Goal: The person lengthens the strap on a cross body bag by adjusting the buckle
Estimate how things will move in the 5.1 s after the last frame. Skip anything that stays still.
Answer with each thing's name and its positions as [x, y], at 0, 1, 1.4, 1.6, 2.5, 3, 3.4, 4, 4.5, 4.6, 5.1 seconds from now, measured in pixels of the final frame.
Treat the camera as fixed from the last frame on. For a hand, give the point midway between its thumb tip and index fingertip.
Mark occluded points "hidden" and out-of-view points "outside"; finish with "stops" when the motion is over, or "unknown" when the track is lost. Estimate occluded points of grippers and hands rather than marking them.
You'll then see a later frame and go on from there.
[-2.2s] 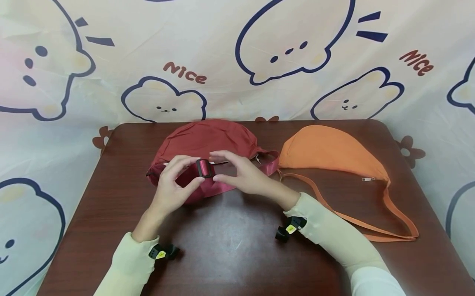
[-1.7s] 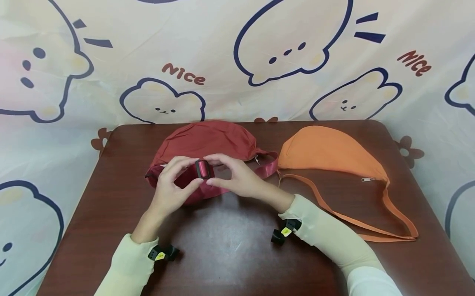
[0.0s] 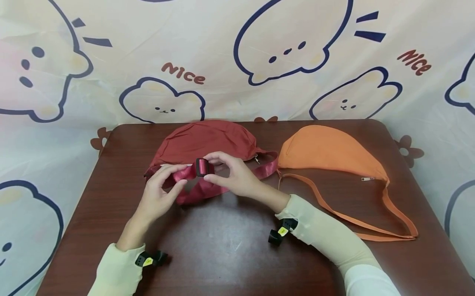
left hand: [182, 175] [185, 174] [181, 176] [177, 177] [183, 175] [176, 179] [175, 178] [172, 178] [165, 181] [164, 182] [174, 181]
right hand: [200, 169] [195, 174] [197, 170] [196, 169] [187, 174] [188, 172] [187, 172] [184, 176] stops

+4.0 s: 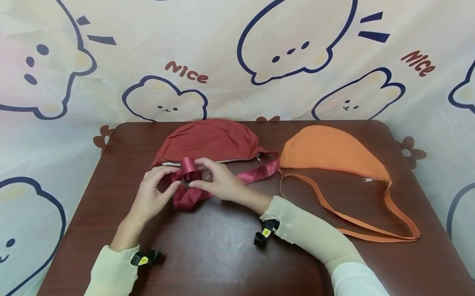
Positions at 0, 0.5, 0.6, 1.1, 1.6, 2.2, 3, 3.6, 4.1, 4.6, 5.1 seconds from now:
left hand: [174, 176] [167, 179] [167, 180] [177, 180] [176, 180] [177, 179] [170, 174] [151, 177] [148, 179] [150, 182] [163, 201]
right hand: [187, 174] [187, 173] [187, 173] [184, 175] [183, 177] [182, 177] [189, 178] [208, 181] [225, 180] [226, 180] [226, 202]

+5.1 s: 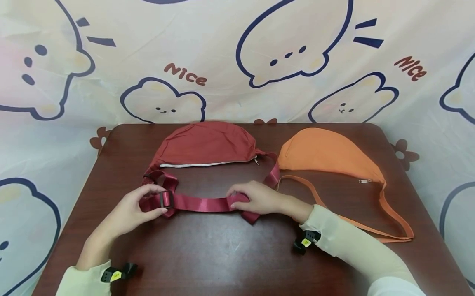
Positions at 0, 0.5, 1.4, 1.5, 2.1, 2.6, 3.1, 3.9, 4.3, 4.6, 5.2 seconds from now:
red crossbody bag: [206, 146] [207, 146] [207, 145] [207, 146] [206, 146] [201, 145] [196, 147] stops
left hand: [161, 202] [168, 215] [132, 171] [132, 169] [144, 173] [137, 168] [133, 162] stops
right hand: [224, 203] [221, 213] [212, 204] [210, 202] [212, 218] [221, 236] [234, 252] [175, 249] [178, 257] [203, 248] [233, 223]

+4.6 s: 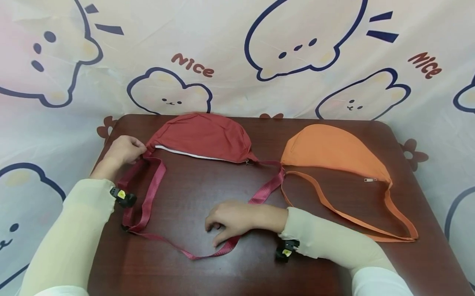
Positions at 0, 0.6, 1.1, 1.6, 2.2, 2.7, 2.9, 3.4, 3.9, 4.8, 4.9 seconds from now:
left hand: [140, 150] [139, 150] [138, 150] [129, 147] [167, 147] [247, 159] [277, 169] [336, 196] [372, 219] [352, 226] [349, 224]
right hand: [206, 240] [236, 217] [226, 224] [231, 211] [274, 188] [323, 193] [342, 197] [379, 207] [388, 215] stops

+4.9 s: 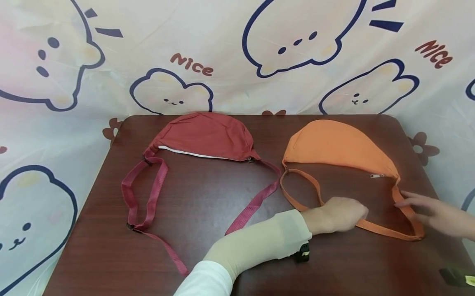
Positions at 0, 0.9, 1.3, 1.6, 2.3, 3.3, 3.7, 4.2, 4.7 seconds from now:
left hand: [354, 221] [344, 202] [363, 206] [366, 208] [361, 187] [369, 182] stops
right hand: [398, 211] [401, 220] [396, 210] [392, 199] [387, 183] [384, 179] stops

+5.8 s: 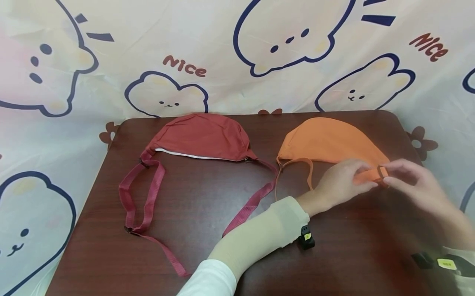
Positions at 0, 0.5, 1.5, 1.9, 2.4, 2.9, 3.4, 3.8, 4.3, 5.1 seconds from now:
right hand: [375, 174] [375, 174] [375, 177] [380, 174] [380, 172] [376, 175] [383, 171] [385, 172] [379, 175] [381, 174]

